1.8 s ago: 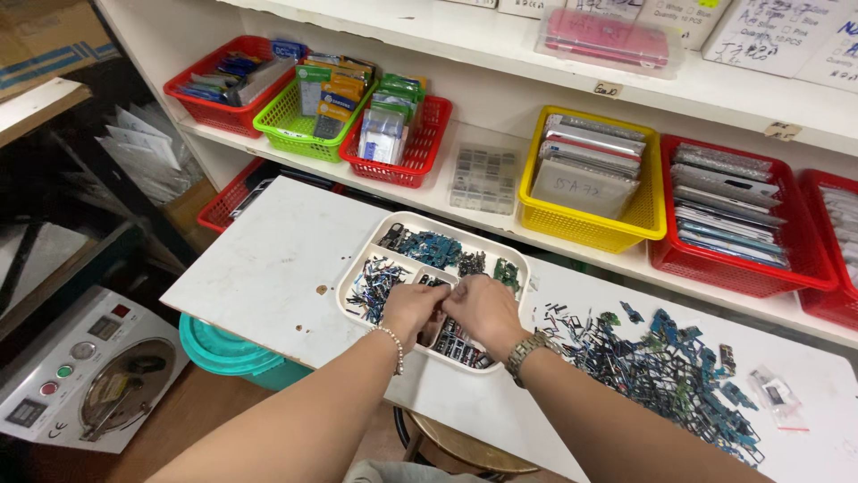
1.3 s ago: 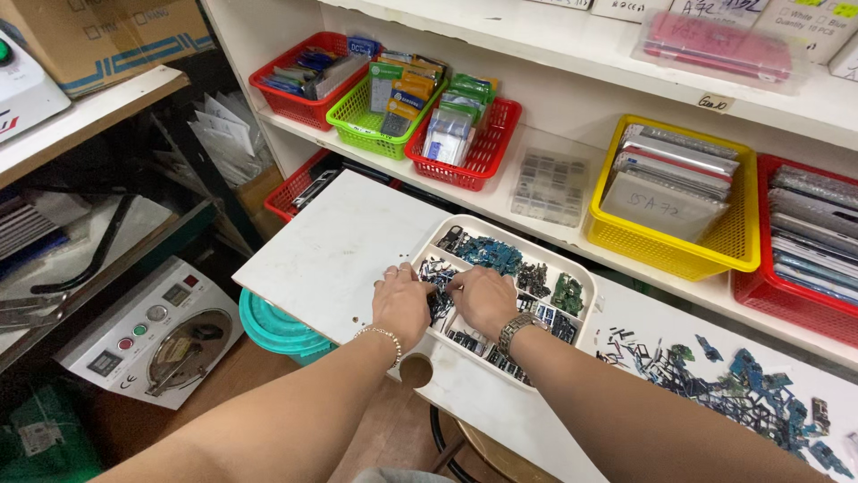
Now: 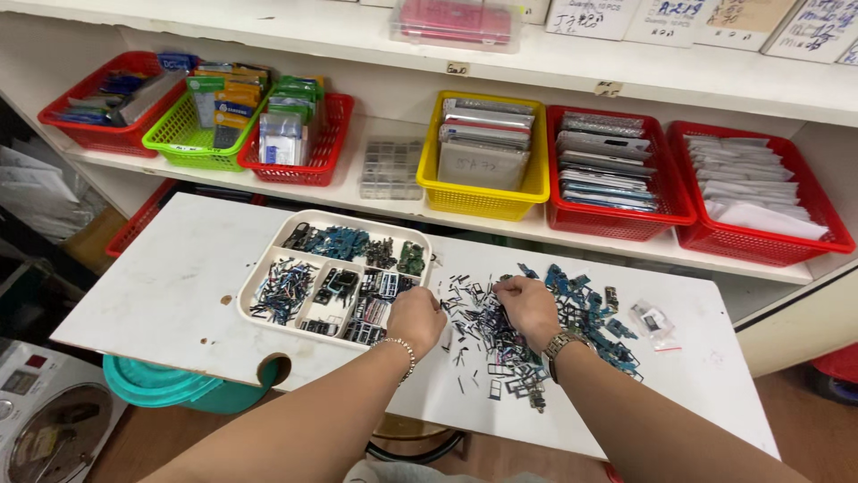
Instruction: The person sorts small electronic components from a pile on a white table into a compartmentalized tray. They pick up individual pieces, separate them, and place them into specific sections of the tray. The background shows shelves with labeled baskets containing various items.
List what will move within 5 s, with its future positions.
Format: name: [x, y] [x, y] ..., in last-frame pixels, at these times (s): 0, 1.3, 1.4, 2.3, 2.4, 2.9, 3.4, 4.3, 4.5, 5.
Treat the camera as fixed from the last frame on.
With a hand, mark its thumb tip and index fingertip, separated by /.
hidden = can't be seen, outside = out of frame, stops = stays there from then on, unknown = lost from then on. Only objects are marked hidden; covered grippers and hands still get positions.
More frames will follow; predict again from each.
bunch of small black components: hidden [489, 329] [492, 329] [491, 325] [490, 324] [493, 317] [499, 295] [490, 295] [478, 290] [369, 270]
left hand: [440, 312]/[436, 310] [478, 334]/[475, 329] [481, 335]/[477, 330] [476, 321]/[474, 324] [473, 325]/[472, 328] [485, 320]/[487, 319] [495, 297]/[497, 299] [482, 293]/[482, 292] [473, 289]/[473, 285] [363, 271]/[365, 268]
right hand: [499, 292]/[496, 291] [505, 350]/[508, 333] [509, 340]/[509, 332] [508, 339]/[512, 320] [510, 337]/[512, 321] [500, 316]/[503, 314] [509, 284]/[503, 290] [504, 287]/[496, 293] [486, 283]/[479, 288] [377, 262]/[374, 267]

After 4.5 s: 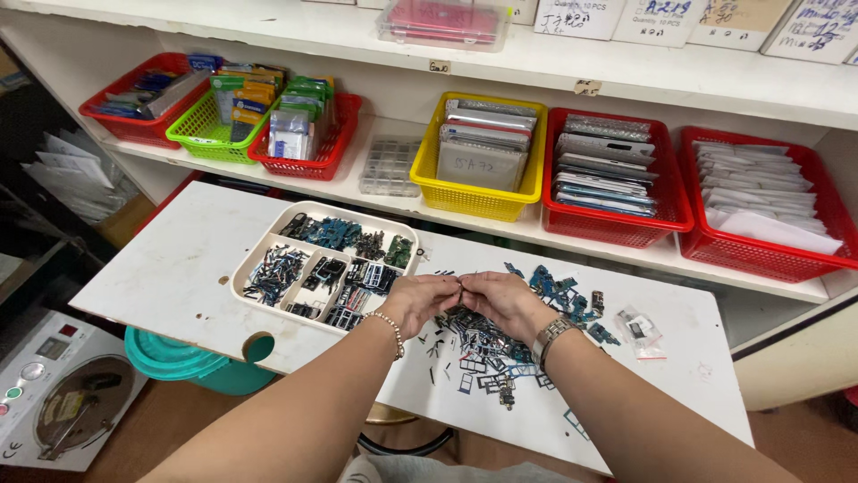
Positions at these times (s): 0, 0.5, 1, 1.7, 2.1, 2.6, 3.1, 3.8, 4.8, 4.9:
bunch of small black components: [460, 286] [358, 262] [300, 252] [288, 252] [333, 260] [340, 267] [287, 256] hidden hidden hidden
left hand: [455, 285]/[456, 281] [352, 262]/[356, 260] [293, 252]/[297, 254] [283, 255]/[288, 260] [328, 268]/[329, 265] [334, 281]/[334, 283] [273, 260]/[279, 265] [416, 256]/[418, 264] [485, 312]/[485, 315] [486, 313]/[486, 316]
right hand: [467, 279]/[460, 284] [366, 255]/[363, 259] [307, 238]/[304, 243] [292, 243]/[290, 246] [329, 244]/[333, 243] [342, 259]/[355, 257] [297, 253]/[307, 252] [447, 257]/[446, 264] [515, 361]/[520, 340] [516, 355]/[523, 339]

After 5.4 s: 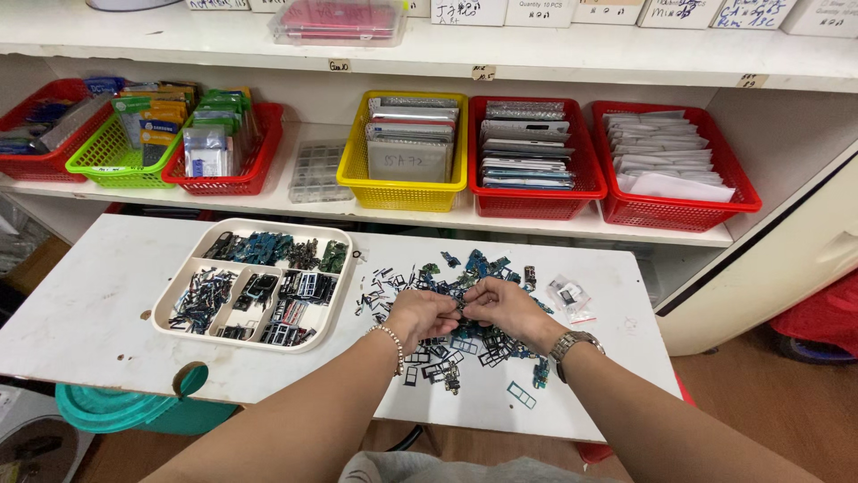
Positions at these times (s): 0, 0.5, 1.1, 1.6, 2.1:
small blue SIM tray: [460, 305] [437, 323] [431, 323] [369, 312] [315, 299]
left hand: [453, 302]/[454, 305] [430, 310]/[430, 312] [417, 315]/[418, 314] [366, 314]/[362, 306] [308, 304]/[309, 299]
right hand: [467, 311]/[468, 304] [467, 356]/[475, 344] [442, 318]/[446, 318] [374, 318]/[377, 311] [342, 309]/[345, 307]

